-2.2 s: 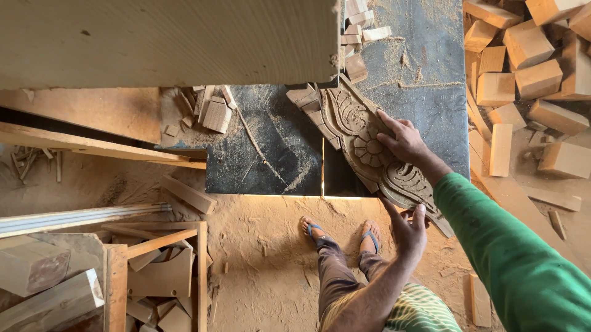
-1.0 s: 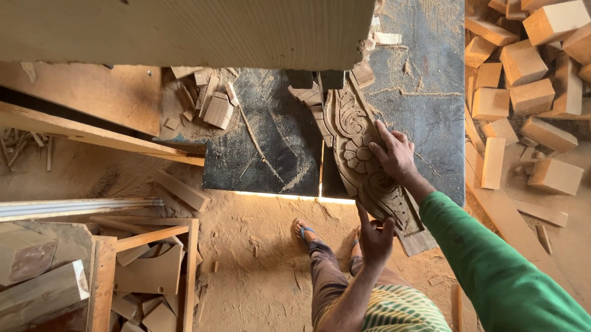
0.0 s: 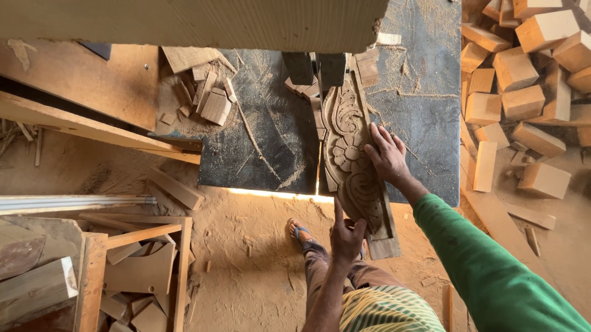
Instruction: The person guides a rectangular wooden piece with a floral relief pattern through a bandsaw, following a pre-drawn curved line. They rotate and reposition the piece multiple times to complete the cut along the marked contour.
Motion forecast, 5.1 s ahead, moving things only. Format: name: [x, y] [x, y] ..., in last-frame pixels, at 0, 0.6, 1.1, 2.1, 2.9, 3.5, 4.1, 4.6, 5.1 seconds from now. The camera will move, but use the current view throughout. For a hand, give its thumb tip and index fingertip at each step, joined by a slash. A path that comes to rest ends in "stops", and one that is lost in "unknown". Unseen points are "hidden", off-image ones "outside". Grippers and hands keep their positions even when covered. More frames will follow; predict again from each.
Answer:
wooden piece with carved floral relief: [353, 155] [352, 155] [350, 153] [341, 151] [334, 149] [330, 150] stops
left hand: [362, 218]/[332, 197] [396, 234]/[337, 209] [382, 226]/[329, 207] [357, 223]/[312, 201] [333, 220]/[296, 193] [325, 220]/[291, 194] [319, 218]/[286, 191] [315, 217]/[285, 189] [315, 215]/[283, 187]
right hand: [365, 145]/[373, 122] [369, 144]/[372, 121] [369, 145]/[372, 123] [362, 147]/[370, 123] [354, 151]/[367, 126] [351, 156]/[367, 129] stops

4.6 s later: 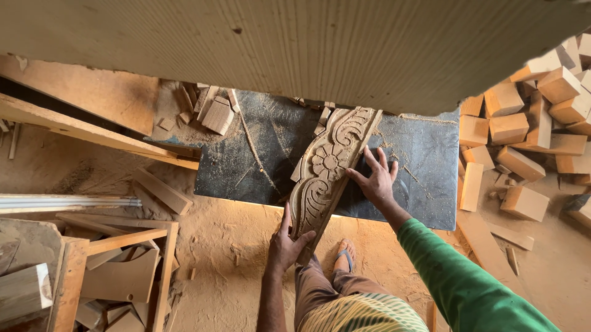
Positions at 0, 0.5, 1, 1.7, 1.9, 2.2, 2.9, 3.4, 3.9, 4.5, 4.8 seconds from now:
wooden piece with carved floral relief: [330, 164] [329, 165] [364, 170] [361, 146] [358, 140] [355, 134] [352, 135] [352, 138] [353, 136] stops
left hand: [314, 234]/[283, 203] [314, 232]/[282, 201] [377, 248]/[338, 220] [383, 223]/[340, 195] [379, 217]/[337, 188] [374, 209]/[334, 181] [371, 207]/[330, 182] [378, 220]/[337, 190] [373, 221]/[333, 191] [368, 216]/[330, 185] [367, 220]/[328, 188]
right hand: [347, 172]/[368, 147] [348, 171]/[368, 146] [384, 183]/[393, 163] [381, 169]/[388, 147] [379, 162]/[386, 141] [376, 156]/[381, 135] [373, 155]/[380, 134] [371, 162]/[380, 140] stops

